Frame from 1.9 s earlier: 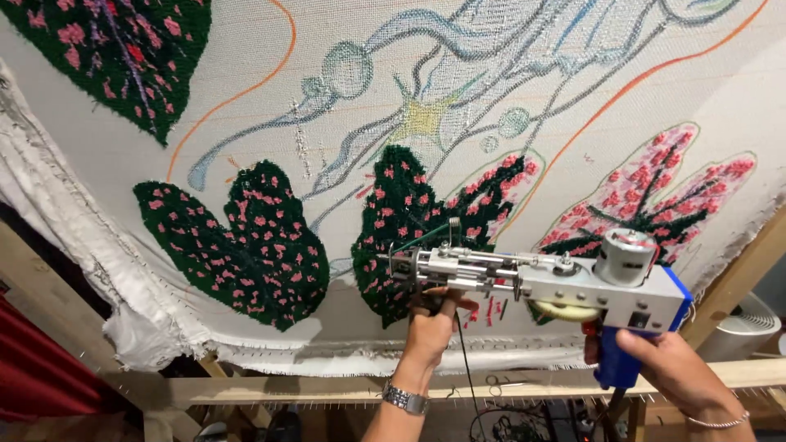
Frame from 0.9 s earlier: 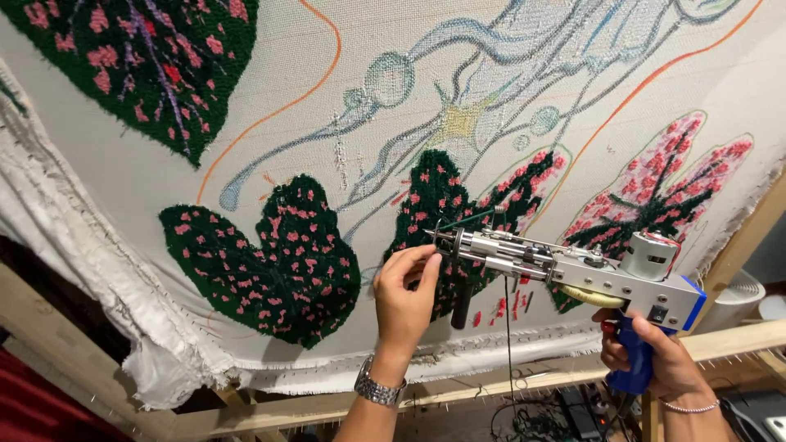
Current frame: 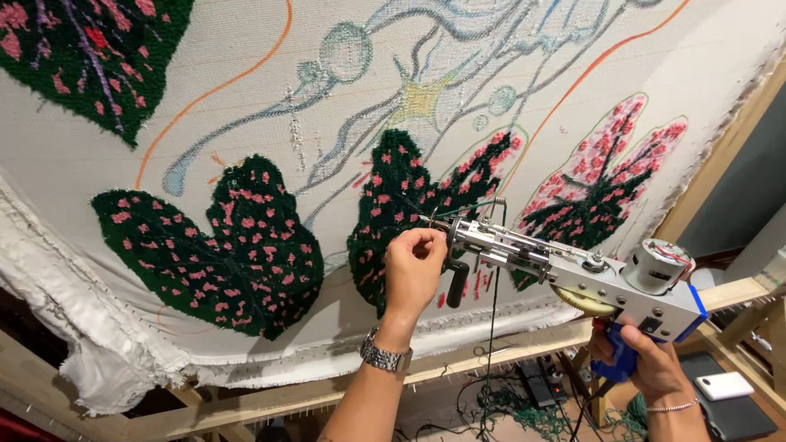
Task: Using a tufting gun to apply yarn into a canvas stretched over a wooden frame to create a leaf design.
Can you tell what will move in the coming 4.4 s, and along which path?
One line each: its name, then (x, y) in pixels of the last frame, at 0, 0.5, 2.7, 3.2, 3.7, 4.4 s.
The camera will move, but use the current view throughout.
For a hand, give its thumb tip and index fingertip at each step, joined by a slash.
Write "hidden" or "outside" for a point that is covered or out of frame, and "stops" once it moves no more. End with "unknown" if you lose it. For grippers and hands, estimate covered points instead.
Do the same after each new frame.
silver and blue tufting gun: (580, 274) (612, 267) (648, 292) (630, 290) (611, 288) (624, 250)
right hand: (628, 328)/(605, 315) (663, 320)/(633, 309) (717, 338)/(652, 328) unknown

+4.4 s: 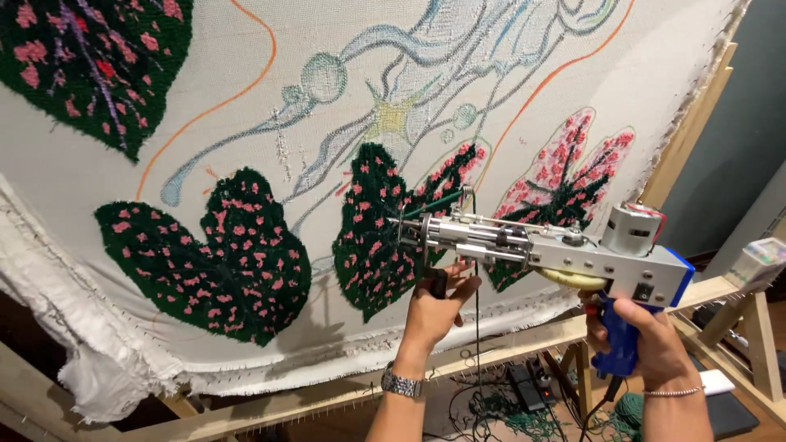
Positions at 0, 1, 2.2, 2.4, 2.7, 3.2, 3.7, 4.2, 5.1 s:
silver and blue tufting gun: (565, 255) (561, 247) (564, 242) (563, 242) (562, 239) (537, 235) (527, 242) (553, 255) (548, 251)
left hand: (476, 281)/(470, 268) (466, 291)/(466, 291) (485, 271)/(479, 278) (484, 270)/(478, 276) (484, 269)/(478, 273) (469, 252)/(460, 259) (456, 248)/(448, 255) (469, 263)/(460, 263) (470, 260)/(457, 264)
right hand: (625, 304)/(597, 291) (609, 299)/(600, 299) (593, 289)/(589, 289) (592, 286)/(589, 286) (589, 284)/(586, 286) (552, 283)/(553, 292) (537, 293)/(533, 286) (575, 312)/(567, 301) (572, 309)/(559, 292)

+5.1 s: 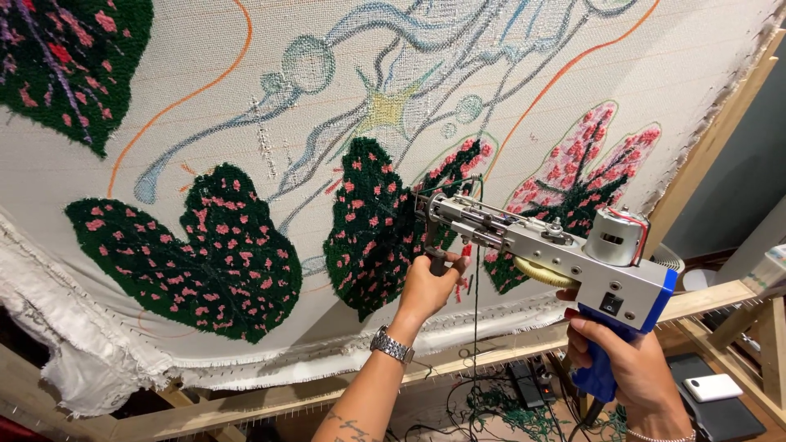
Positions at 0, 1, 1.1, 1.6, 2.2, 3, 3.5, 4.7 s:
silver and blue tufting gun: (553, 254) (514, 237) (517, 235) (538, 231) (585, 241) (575, 242) (565, 242) (525, 232)
left hand: (467, 260)/(454, 264) (434, 240)/(437, 239) (436, 241)/(440, 239) (453, 239)/(453, 230) (487, 249)/(500, 248) (483, 268)/(494, 267) (487, 263)/(488, 268) (445, 240)/(448, 233)
right hand: (576, 320)/(563, 299) (523, 299)/(516, 292) (525, 299)/(518, 291) (551, 293)/(539, 279) (615, 310)/(595, 289) (608, 310)/(584, 294) (596, 309)/(574, 293) (541, 290)/(530, 278)

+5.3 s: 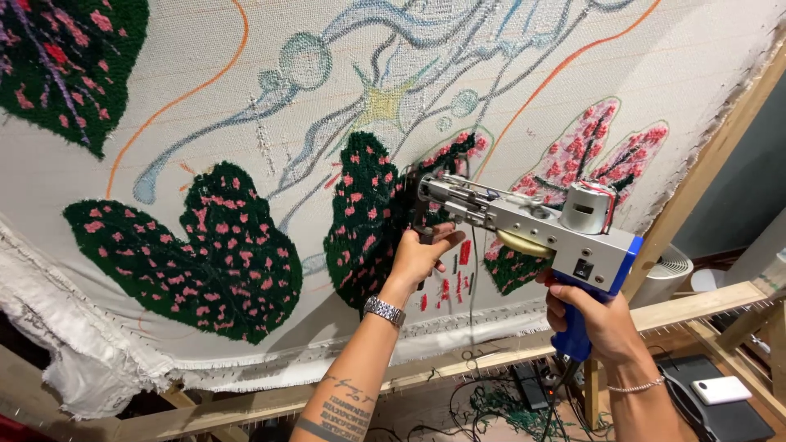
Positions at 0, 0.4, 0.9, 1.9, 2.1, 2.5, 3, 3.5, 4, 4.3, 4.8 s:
silver and blue tufting gun: (533, 226) (548, 228) (594, 250) (657, 251) (650, 256) (642, 266) (646, 256) (635, 243) (604, 238) (614, 240) (615, 234)
left hand: (458, 238)/(454, 229) (468, 237)/(461, 227) (495, 260)/(508, 247) (426, 194)/(443, 184) (435, 190)/(444, 176) (437, 183)/(451, 178) (449, 189)/(464, 181) (511, 265)/(505, 225) (511, 276)/(505, 253) (513, 277)/(513, 255) (522, 263)/(517, 241)
right hand: (556, 288)/(545, 283) (570, 289)/(555, 279) (633, 318)/(618, 300) (694, 336)/(655, 317) (694, 340)/(653, 321) (687, 344)/(665, 329) (698, 324)/(694, 346) (682, 310)/(646, 302) (658, 304)/(628, 303) (661, 304)/(630, 301) (661, 291)/(618, 282)

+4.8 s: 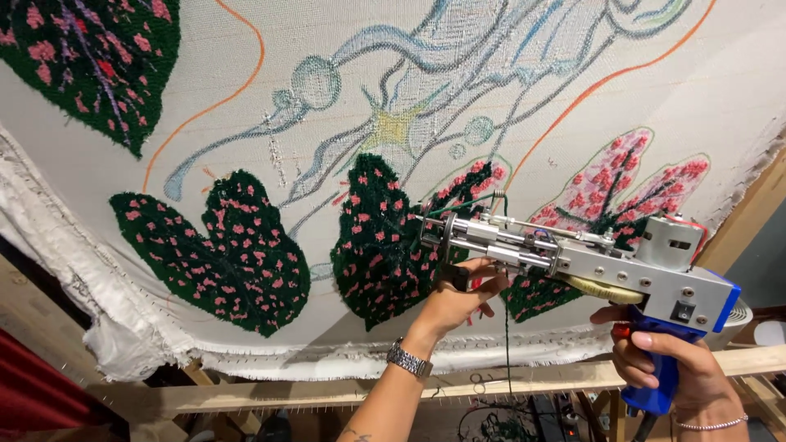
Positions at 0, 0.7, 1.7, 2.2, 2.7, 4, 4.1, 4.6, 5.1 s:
silver and blue tufting gun: (597, 268) (625, 278) (589, 278) (546, 281) (558, 294) (618, 294) (616, 290) (589, 278) (587, 282)
left hand: (499, 287)/(500, 265) (519, 303)/(528, 303) (478, 299)/(491, 296) (443, 303)/(452, 300) (458, 315)/(465, 311) (506, 298)/(516, 301) (509, 290)/(514, 296) (493, 278)/(495, 282) (491, 281)/(490, 286)
right hand: (639, 334)/(600, 319) (683, 356)/(657, 332) (620, 324)/(618, 323) (621, 336)/(609, 317) (619, 344)/(623, 334) (674, 348)/(644, 346) (665, 348)/(642, 343) (623, 331)/(617, 331) (622, 334)/(616, 334)

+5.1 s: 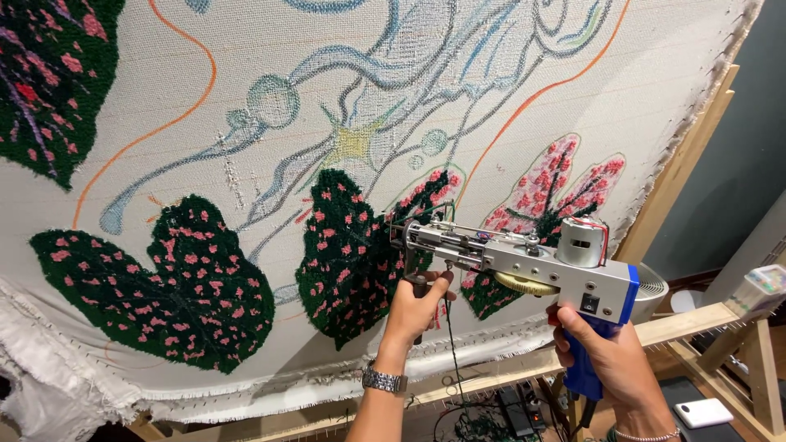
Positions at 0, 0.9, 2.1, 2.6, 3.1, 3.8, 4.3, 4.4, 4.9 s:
silver and blue tufting gun: (531, 265) (514, 255) (494, 255) (502, 250) (546, 265) (554, 264) (552, 265) (552, 265) (530, 260)
left hand: (446, 275)/(445, 280) (440, 264)/(437, 272) (419, 260)/(420, 254) (431, 253)/(424, 243) (466, 267)/(469, 266) (469, 279)/(472, 267) (465, 274)/(464, 264) (465, 273)/(466, 268) (453, 282)/(460, 286)
right hand: (564, 307)/(559, 309) (540, 300)/(533, 310) (507, 305)/(501, 310) (519, 298)/(509, 302) (581, 315)/(558, 307) (591, 321)/(568, 314) (589, 321)/(566, 311) (589, 319)/(568, 312) (566, 313)/(548, 309)

